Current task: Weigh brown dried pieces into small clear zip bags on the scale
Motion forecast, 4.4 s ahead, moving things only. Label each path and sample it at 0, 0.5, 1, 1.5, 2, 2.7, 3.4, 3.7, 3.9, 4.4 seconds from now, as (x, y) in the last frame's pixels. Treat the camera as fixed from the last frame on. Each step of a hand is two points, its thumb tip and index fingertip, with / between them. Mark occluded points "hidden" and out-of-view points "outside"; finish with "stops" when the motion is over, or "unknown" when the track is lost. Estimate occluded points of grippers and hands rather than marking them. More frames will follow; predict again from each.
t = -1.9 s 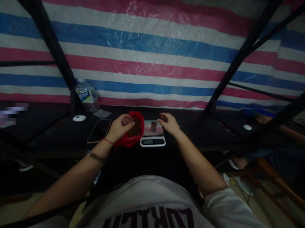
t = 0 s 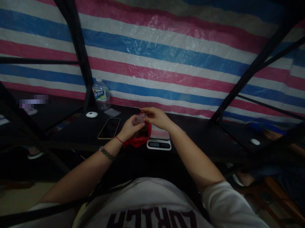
small clear plastic cup: (142, 117) (161, 122) (165, 128) stops
small clear zip bag: (138, 121) (136, 122) (140, 123) (148, 130) (156, 134) (161, 138) (160, 138) (159, 140) (159, 141) (159, 144)
left hand: (145, 124)/(142, 120) (142, 122)/(140, 120) (147, 126)/(144, 122) (155, 137)/(152, 122) (156, 140)/(156, 131) (156, 132)/(154, 132) (155, 133)/(154, 133) (156, 135)/(155, 136) (157, 136)/(156, 136) (156, 138)/(156, 139)
right hand: (145, 120)/(139, 110) (158, 126)/(158, 119) (157, 121)/(152, 119) (152, 132)/(147, 133) (161, 129)/(153, 130) (163, 133)/(162, 133) (163, 132)/(163, 132) (161, 134)/(161, 134) (161, 135)/(161, 135) (159, 138)/(159, 139)

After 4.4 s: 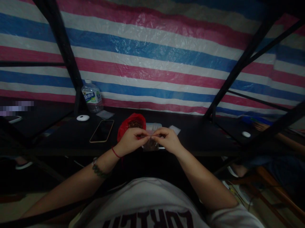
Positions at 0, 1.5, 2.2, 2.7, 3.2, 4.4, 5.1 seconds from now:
small clear zip bag: (151, 142) (189, 135) stops
small clear zip bag: (174, 130) (170, 130) (156, 123) (144, 128) (148, 137) (148, 132) (140, 130)
left hand: (149, 137)/(150, 138) (139, 128)/(138, 129) (149, 136)/(150, 137) (151, 139)/(149, 139) (151, 143)/(151, 139) (150, 138)/(147, 143) (144, 136)/(143, 125)
right hand: (152, 137)/(152, 138) (169, 134)/(170, 134) (164, 125)/(162, 128) (152, 138)/(151, 141) (151, 138)/(152, 141) (152, 138)/(147, 137) (152, 128)/(151, 124)

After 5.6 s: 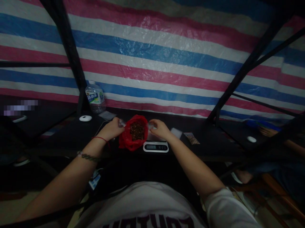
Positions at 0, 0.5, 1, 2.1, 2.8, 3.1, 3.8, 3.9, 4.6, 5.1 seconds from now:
small clear plastic cup: (152, 126) (140, 128) (136, 131) (141, 128) (148, 123) (156, 127) (159, 133) stops
small clear zip bag: (122, 124) (127, 134) (128, 131) (123, 130) (132, 125) (136, 129) (144, 135) (145, 137) (149, 134) (149, 133)
left hand: (126, 129)/(121, 124) (128, 143)/(127, 133) (131, 136)/(128, 131) (127, 137)/(125, 132) (138, 130)/(134, 122) (143, 135)/(140, 126) (150, 142)/(147, 131) (149, 142)/(148, 134) (145, 139)/(148, 126) (142, 139)/(148, 126)
right hand: (151, 130)/(148, 123) (142, 129)/(138, 129) (139, 135)/(132, 132) (142, 132)/(139, 126) (147, 128)/(146, 121) (155, 131)/(154, 123) (159, 132)/(154, 131) (152, 140)/(147, 140) (160, 138)/(151, 136) (154, 140)/(152, 134)

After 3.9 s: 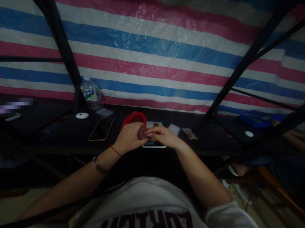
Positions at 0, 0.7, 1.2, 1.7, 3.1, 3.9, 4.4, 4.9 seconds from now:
small clear plastic cup: (155, 126) (155, 126) (155, 126) (155, 126) (154, 127) (157, 121) (141, 121) (134, 123)
small clear zip bag: (142, 133) (147, 130) (146, 129) (143, 132) (144, 132) (127, 119) (121, 122) (116, 125)
left hand: (147, 138)/(145, 130) (142, 135)/(145, 122) (140, 135)/(145, 122) (146, 138)/(145, 126) (149, 139)/(147, 127) (133, 120)/(131, 114) unknown
right hand: (149, 136)/(144, 136) (157, 134)/(148, 132) (152, 136)/(150, 130) (153, 128)/(147, 128) (152, 135)/(152, 123) (157, 127)/(157, 118) (143, 122)/(139, 119) (138, 125)/(133, 122)

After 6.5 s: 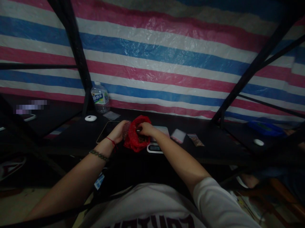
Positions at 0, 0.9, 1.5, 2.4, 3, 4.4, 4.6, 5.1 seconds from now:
small clear plastic cup: (139, 129) (141, 127) (154, 127) (165, 133) (165, 133) (162, 133) (165, 129) (165, 131)
small clear zip bag: (126, 130) (124, 127) (123, 125) (158, 146) (155, 137) (141, 130) (140, 129) (152, 138)
right hand: (140, 133)/(136, 131) (140, 131)/(140, 125) (152, 129)/(152, 125) (158, 145)/(155, 147) (165, 135)/(159, 133) (161, 134)/(162, 129) (163, 132)/(165, 127) (161, 137)/(164, 128)

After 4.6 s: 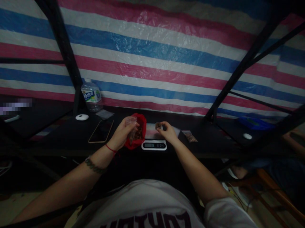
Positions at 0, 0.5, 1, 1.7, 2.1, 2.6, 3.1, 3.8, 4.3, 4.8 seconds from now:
small clear plastic cup: (159, 127) (157, 128) (156, 132) (171, 125) (174, 121) stops
small clear zip bag: (132, 127) (145, 136) (148, 137) (137, 132) (136, 130) (137, 131) (126, 124) (126, 124) (128, 124) (140, 138)
left hand: (137, 123)/(135, 120) (152, 141)/(150, 133) (154, 145)/(153, 135) (142, 129)/(141, 124) (141, 134)/(139, 129) (140, 135)/(136, 132) (130, 126)/(126, 125) (130, 127)/(126, 125) (133, 127)/(129, 125) (144, 141)/(141, 138)
right hand: (157, 129)/(159, 125) (154, 134)/(158, 125) (156, 139)/(154, 127) (168, 130)/(169, 116) (172, 127)/(174, 114) stops

